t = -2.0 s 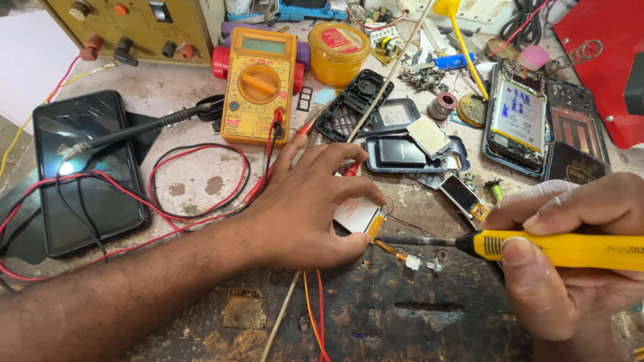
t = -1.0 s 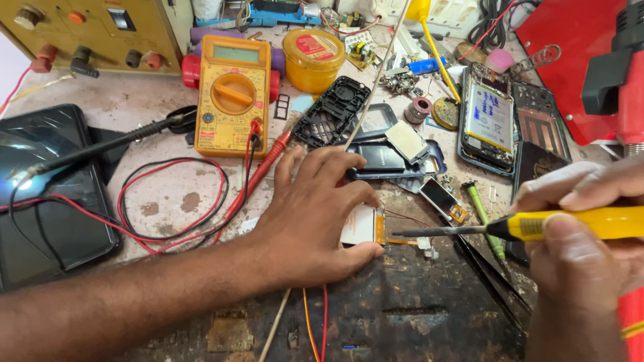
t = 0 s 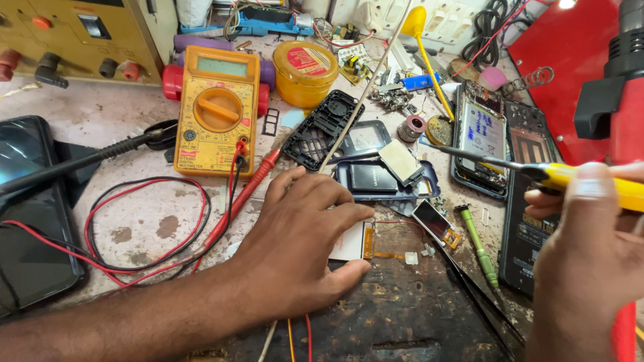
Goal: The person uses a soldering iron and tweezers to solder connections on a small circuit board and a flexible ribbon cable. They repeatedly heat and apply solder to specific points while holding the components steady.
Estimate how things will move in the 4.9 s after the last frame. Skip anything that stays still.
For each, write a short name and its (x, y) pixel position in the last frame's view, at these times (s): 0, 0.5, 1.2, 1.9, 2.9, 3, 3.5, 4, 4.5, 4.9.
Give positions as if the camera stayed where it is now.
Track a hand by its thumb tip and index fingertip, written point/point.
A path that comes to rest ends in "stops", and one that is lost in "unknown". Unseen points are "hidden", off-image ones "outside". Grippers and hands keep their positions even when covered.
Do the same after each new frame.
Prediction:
yellow soldering iron: (558, 175) (544, 183) (531, 178) (584, 216) (507, 280) (503, 280) (496, 279) (495, 277) stops
white battery with orange ribbon cable: (353, 242) (353, 241) (351, 243) (352, 236) (349, 227) stops
left hand: (363, 271)/(366, 212) (363, 270)/(364, 215) (359, 267)/(360, 215) (355, 259)/(363, 208) (354, 252)/(356, 202) (353, 253)/(356, 202) (350, 250)/(357, 202) stops
right hand: (596, 190)/(579, 189) (580, 184)/(574, 182) (559, 172)/(568, 173) (564, 248)/(562, 244) (509, 281)/(543, 259) (509, 282)/(545, 265) (502, 281)/(528, 284) (500, 275)/(528, 275) (500, 278)/(530, 277) (496, 273)/(524, 279)

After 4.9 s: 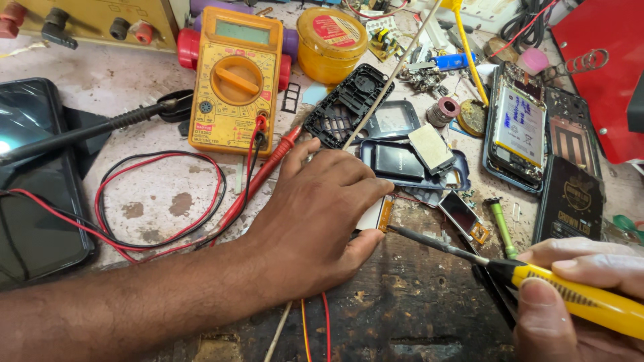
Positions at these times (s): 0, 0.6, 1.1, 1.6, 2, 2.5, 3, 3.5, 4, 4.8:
right hand: (534, 274)/(564, 283) (534, 277)/(567, 285) (535, 276)/(568, 280) (535, 277)/(568, 283) (536, 276)/(570, 280) (535, 274)/(572, 274) (534, 274)/(568, 276) (534, 268)/(574, 272) (541, 272)/(577, 272) (544, 284)/(577, 287)

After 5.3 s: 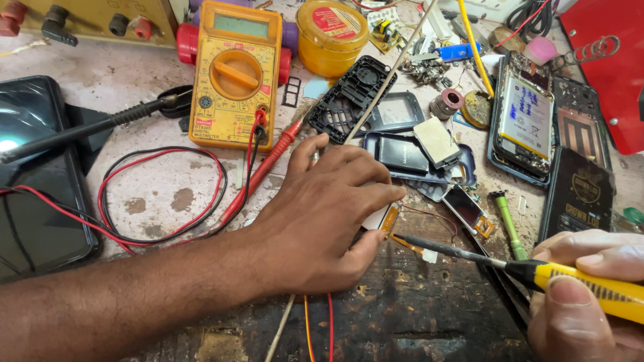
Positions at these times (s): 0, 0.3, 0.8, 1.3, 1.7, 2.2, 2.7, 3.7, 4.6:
yellow soldering iron: (546, 277) (543, 276) (533, 274) (531, 277) (533, 276) stops
right hand: (563, 279)/(593, 269) (556, 278)/(590, 261) (548, 276)/(580, 268) (545, 284)/(575, 283) (544, 278)/(577, 276) (546, 276)/(578, 278) (544, 279)/(577, 281) (546, 284)/(576, 284) (543, 279)/(576, 281)

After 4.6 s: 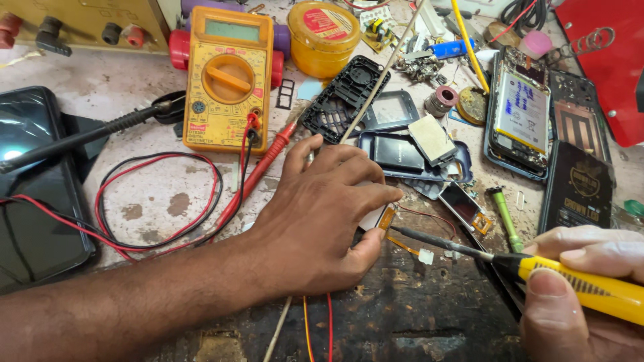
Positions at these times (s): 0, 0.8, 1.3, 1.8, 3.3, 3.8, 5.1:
right hand: (538, 271)/(571, 273) (538, 270)/(573, 269) (536, 266)/(576, 268) (536, 262)/(574, 265) (536, 268)/(574, 269) (539, 269)/(574, 270) (548, 292)/(579, 286)

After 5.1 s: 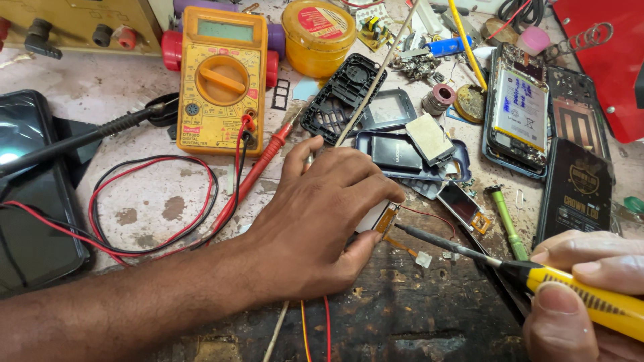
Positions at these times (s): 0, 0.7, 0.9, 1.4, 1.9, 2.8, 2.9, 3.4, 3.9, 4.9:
yellow soldering iron: (541, 279) (552, 279) (551, 278) (620, 252) (552, 290) (528, 288) (543, 292) (601, 268) (535, 300) (485, 354)
white battery with orange ribbon cable: (376, 217) (377, 217) (377, 216) (375, 219) (370, 218) (370, 218) (372, 220) (369, 223) (366, 225) (372, 231)
left hand: (368, 238)/(396, 197) (370, 239)/(399, 192) (370, 239)/(399, 187) (371, 242)/(399, 192) (368, 239)/(394, 198) (369, 237)/(397, 196) (370, 240)/(398, 196) (368, 244)/(398, 204) (369, 246)/(393, 201) (370, 254)/(387, 199)
right hand: (550, 294)/(581, 288) (560, 292)/(597, 274) (559, 289)/(595, 274) (624, 282)/outside (564, 303)/(608, 301) (530, 291)/(573, 302) (542, 296)/(588, 299) (619, 286)/outside (529, 300)/(591, 286) (545, 324)/(588, 311)

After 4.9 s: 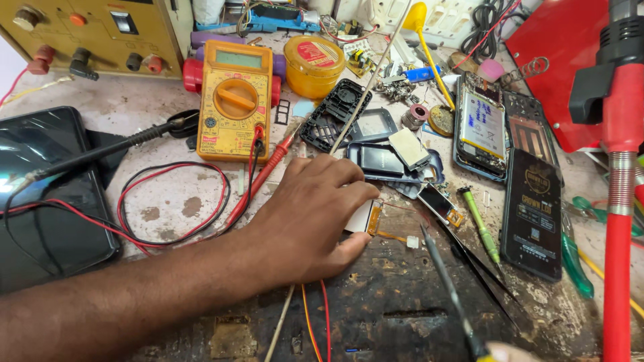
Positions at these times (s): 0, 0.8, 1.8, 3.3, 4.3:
yellow soldering iron: (465, 324) (524, 277) (453, 228) (559, 253) (524, 262)
white battery with orange ribbon cable: (362, 218) (358, 234) stops
black tweezers: (477, 267) (480, 260) (386, 144) (379, 151) (375, 148)
left hand: (362, 240)/(375, 193) (368, 208)/(375, 196) (401, 152)/(398, 158) (397, 162)/(381, 157) (395, 160)/(380, 150)
right hand: (510, 291)/(544, 278) (484, 288)/(500, 271) (390, 267)/(439, 219) (555, 275)/(578, 241) (552, 264)/(543, 264)

